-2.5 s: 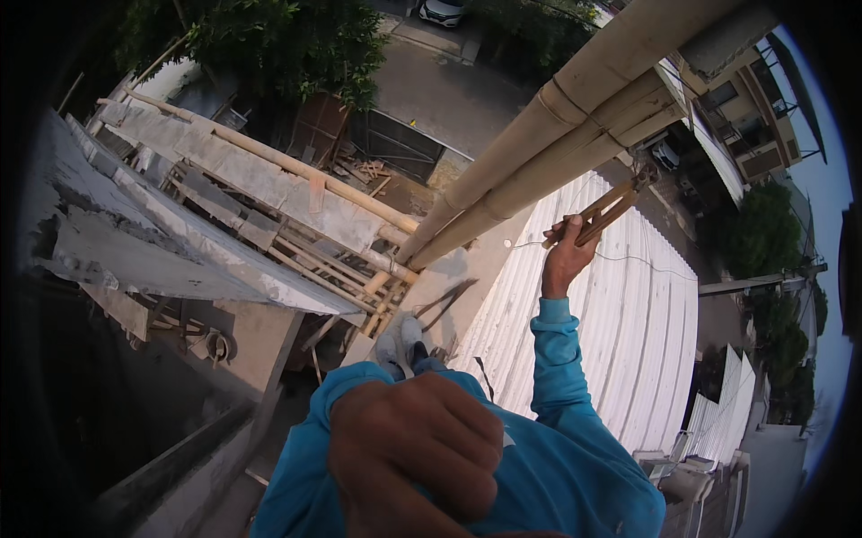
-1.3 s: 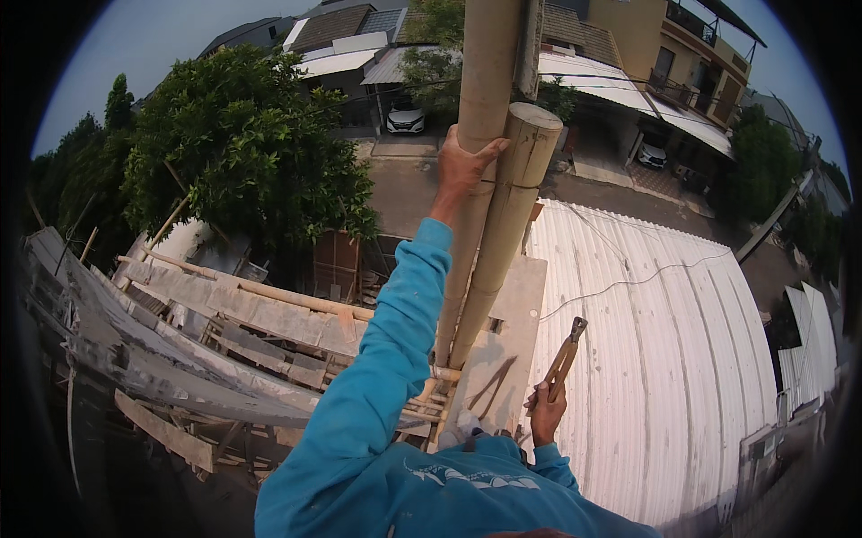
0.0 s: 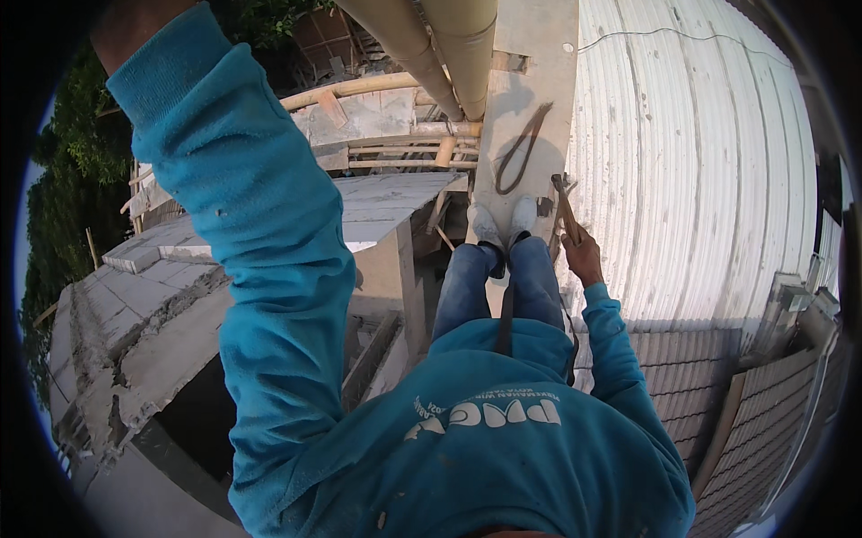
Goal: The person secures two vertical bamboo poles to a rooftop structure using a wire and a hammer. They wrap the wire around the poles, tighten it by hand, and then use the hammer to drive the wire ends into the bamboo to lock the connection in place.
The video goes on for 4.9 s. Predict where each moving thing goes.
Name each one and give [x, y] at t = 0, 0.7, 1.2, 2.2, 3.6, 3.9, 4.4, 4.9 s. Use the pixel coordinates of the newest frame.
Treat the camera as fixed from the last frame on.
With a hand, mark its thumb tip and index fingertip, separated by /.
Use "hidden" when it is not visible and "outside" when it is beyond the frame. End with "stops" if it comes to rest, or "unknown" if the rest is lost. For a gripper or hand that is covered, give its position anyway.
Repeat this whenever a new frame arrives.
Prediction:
long-handled metal pincers: [567, 213] [550, 180] [550, 146] [529, 157] stops
U-shaped bundle of rusty tie wire: [521, 149] [521, 149] [521, 149] [511, 155] [517, 126] stops
thin length of tie wire strands: hidden hidden hidden hidden hidden hidden [534, 116] [560, 116]
right hand: [565, 236]/[572, 222] [553, 193]/[563, 187] [543, 161]/[560, 151] [498, 190]/[500, 180] [518, 131]/[522, 127] [522, 132]/[527, 130] [538, 122]/[536, 122] [586, 120]/[582, 126]

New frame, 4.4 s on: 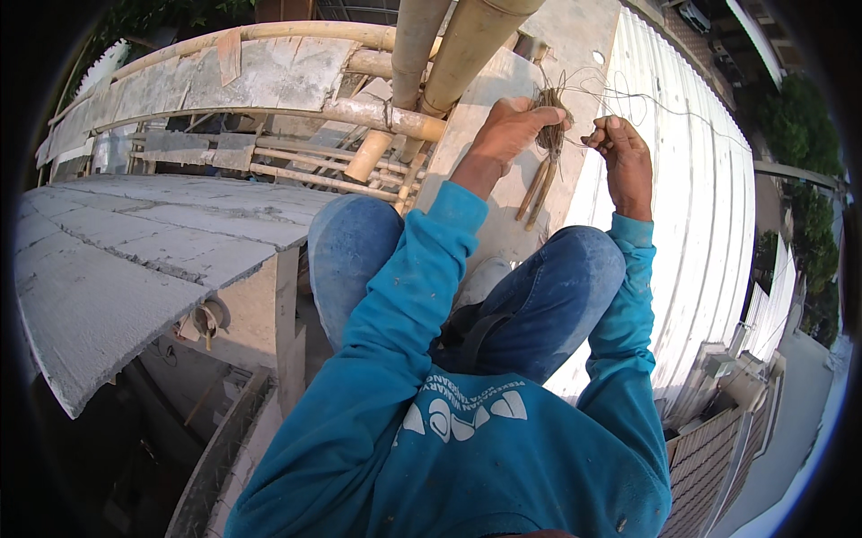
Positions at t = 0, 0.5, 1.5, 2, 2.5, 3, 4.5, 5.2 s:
U-shaped bundle of rusty tie wire: [550, 120] [553, 116] [526, 74] [542, 110] [535, 97] [524, 86] [518, 148] [518, 148]
thin length of tie wire strands: [599, 108] [627, 129] [679, 227] [612, 120] [580, 117] [722, 225] [571, 98] [574, 105]
left hand: [563, 114]/[557, 121] [537, 101]/[549, 113] [514, 92]/[521, 105] [535, 79]/[550, 91] [534, 87]/[549, 96] [511, 91]/[526, 98] [585, 65]/[591, 70] [586, 54]/[596, 52]
right hand: [609, 120]/[592, 122] [673, 150]/[668, 158] [779, 343]/[757, 370] [611, 133]/[600, 125] [596, 127]/[580, 137] [828, 357]/[817, 338] [554, 143]/[560, 139] [577, 171]/[578, 167]

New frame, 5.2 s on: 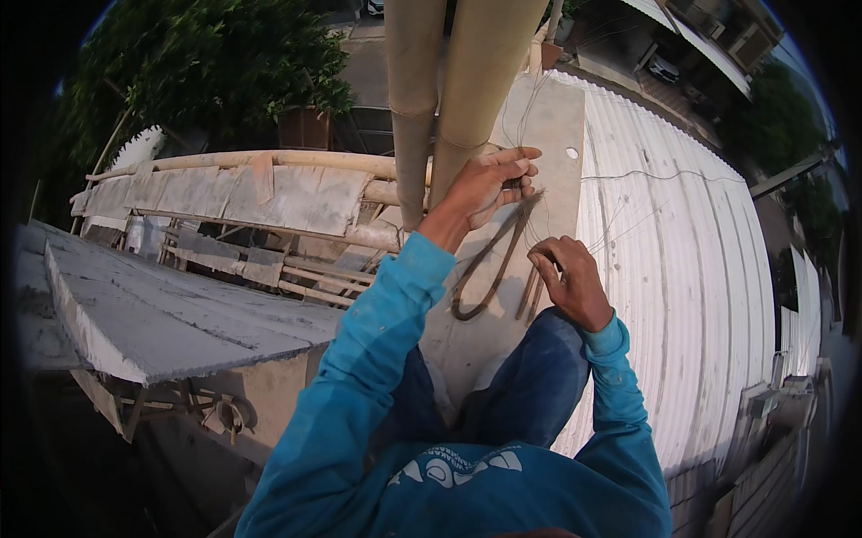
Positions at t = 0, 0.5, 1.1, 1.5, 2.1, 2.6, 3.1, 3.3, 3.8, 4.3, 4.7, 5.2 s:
thin length of tie wire strands: [525, 208] [571, 241] [593, 250] [599, 235] [582, 231] [575, 255] [582, 258] [595, 272] [598, 252] [614, 245] [607, 250] [618, 250]
left hand: [526, 164]/[537, 159] [547, 193]/[548, 192] [562, 192]/[578, 196] [568, 200]/[584, 203] [546, 198]/[553, 195] [553, 200]/[563, 202] [557, 197]/[563, 206] [589, 237]/[588, 244] [596, 214]/[606, 215] [613, 206]/[621, 207] [598, 204]/[608, 205] [607, 213]/[617, 215]
right hand: [538, 260]/[538, 257] [608, 283]/[608, 262] [644, 315]/[643, 315] [664, 285]/[662, 279] [664, 291]/[655, 290] [628, 339]/[620, 351] [630, 314]/[615, 326] [618, 295]/[605, 305] [603, 289]/[593, 302] [612, 281]/[610, 286] [624, 268]/[611, 280] [628, 290]/[622, 290]

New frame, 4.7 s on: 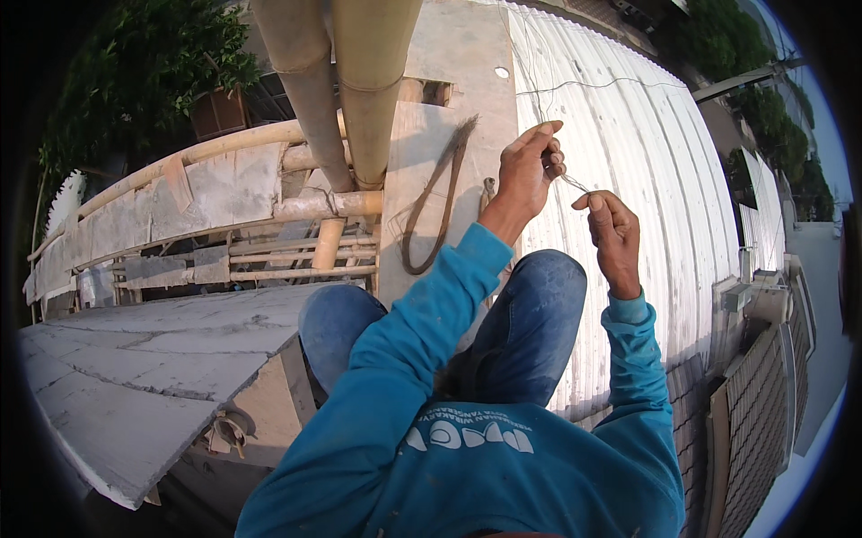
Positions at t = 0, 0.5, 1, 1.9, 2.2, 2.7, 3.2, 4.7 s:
thin length of tie wire strands: [566, 179] [577, 175] [587, 175] [580, 192] [565, 189] [550, 158] [460, 30] [320, 183]
left hand: [547, 128]/[558, 126] [559, 135]/[571, 136] [561, 144]/[571, 146] [555, 154]/[563, 160] [549, 149]/[555, 156] [518, 129]/[525, 141] [301, 78]/[313, 98] [316, 190]/[319, 192]
right hand: [591, 199]/[576, 212] [594, 217]/[588, 218] [628, 206]/[618, 205] [625, 230]/[609, 236] [596, 245]/[590, 252] [595, 207]/[582, 208] [585, 59]/[582, 49] [392, 119]/[393, 118]

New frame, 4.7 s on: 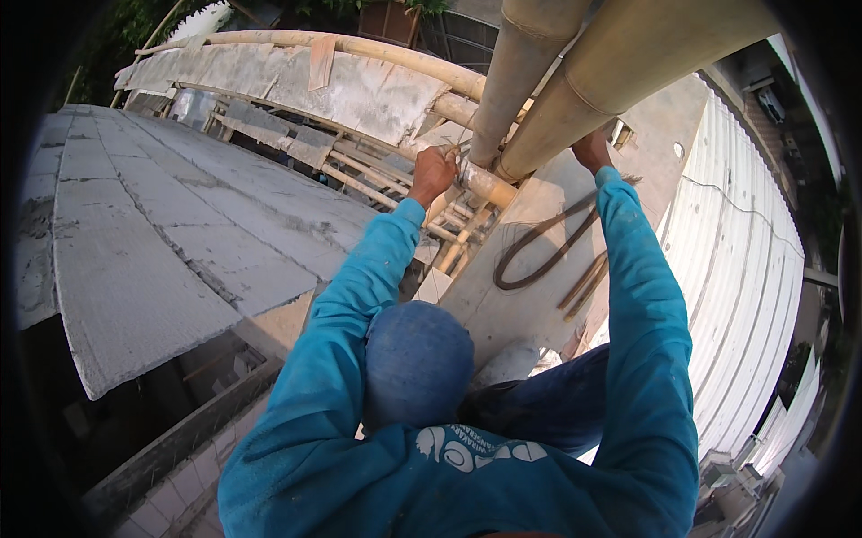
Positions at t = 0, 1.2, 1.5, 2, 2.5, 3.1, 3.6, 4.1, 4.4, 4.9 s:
thin length of tie wire strands: [465, 145] [553, 177] [548, 173] [563, 165] [553, 184] [558, 172] [558, 171] [552, 159] stops
left hand: [458, 150]/[459, 153] [540, 171]/[536, 181] [545, 167]/[543, 173] [549, 172]/[545, 177] [555, 165]/[560, 170] [555, 168]/[559, 172] [558, 169]/[559, 176] [549, 170]/[552, 173] [551, 170]/[554, 171] [549, 181]/[549, 174]
right hand: [565, 130]/[566, 129] [564, 155]/[561, 157] [556, 159]/[555, 164] [574, 169]/[573, 178] [551, 177]/[548, 186] [566, 171]/[568, 161] [554, 176]/[559, 164] [573, 157]/[570, 153] [573, 152]/[566, 146] [566, 153]/[567, 145]

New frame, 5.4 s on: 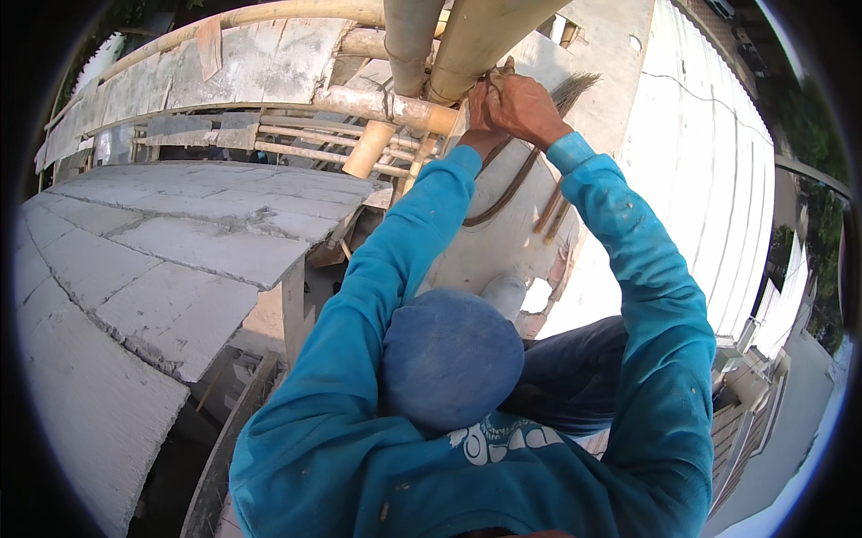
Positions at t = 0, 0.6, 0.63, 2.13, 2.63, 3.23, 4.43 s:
long-handled metal pincers: [554, 207] [554, 207] [554, 207] [565, 194] [581, 213] [599, 166] [535, 103]
left hand: [518, 97]/[508, 83] [504, 98]/[496, 94] [506, 100]/[499, 96] [506, 67]/[507, 70] [501, 74]/[508, 67] [433, 79]/[423, 75] outside
right hand: [490, 91]/[497, 87] [513, 63]/[509, 59] [512, 66]/[510, 61] [547, 197]/[580, 193] [574, 209]/[572, 204] [593, 190]/[600, 147] [550, 144]/[546, 106]

